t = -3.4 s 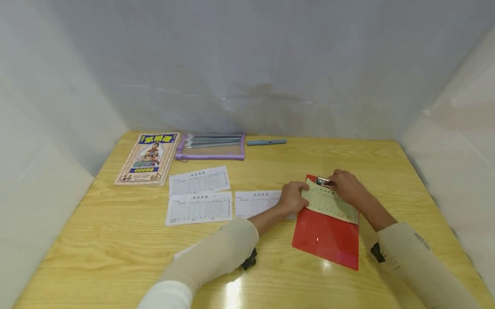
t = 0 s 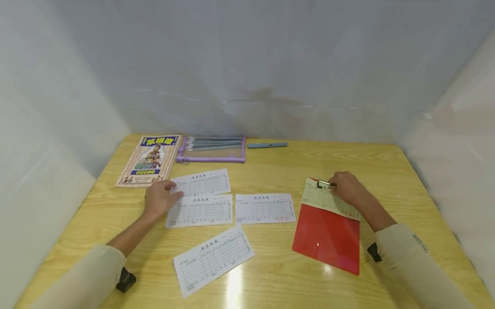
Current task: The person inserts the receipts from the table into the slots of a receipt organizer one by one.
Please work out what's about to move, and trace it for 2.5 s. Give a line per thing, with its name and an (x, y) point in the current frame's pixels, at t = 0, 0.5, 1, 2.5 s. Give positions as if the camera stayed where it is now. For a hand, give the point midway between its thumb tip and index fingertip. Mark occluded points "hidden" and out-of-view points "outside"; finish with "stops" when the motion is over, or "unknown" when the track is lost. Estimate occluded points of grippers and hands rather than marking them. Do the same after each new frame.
white receipt: (200, 184) (205, 182) (210, 182) (235, 159)
left hand: (175, 188) (181, 186) (186, 184) (207, 154)

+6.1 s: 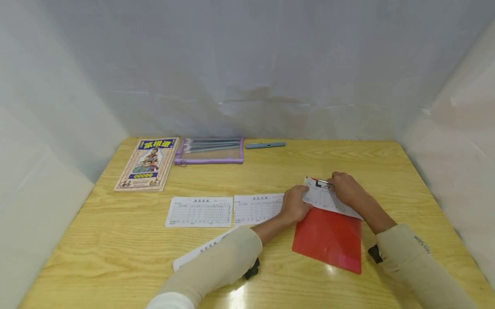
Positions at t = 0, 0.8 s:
left hand: (301, 195) (274, 191)

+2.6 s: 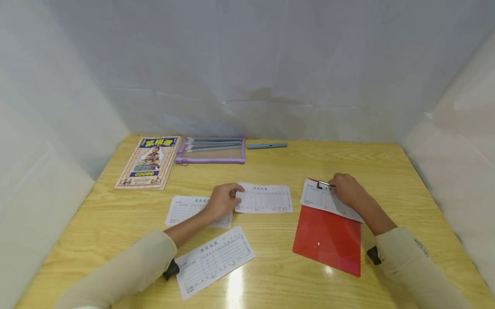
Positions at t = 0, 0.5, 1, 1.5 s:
white receipt: (263, 198) (260, 192) (280, 195) (287, 193)
left hand: (237, 193) (235, 185) (256, 187) (262, 183)

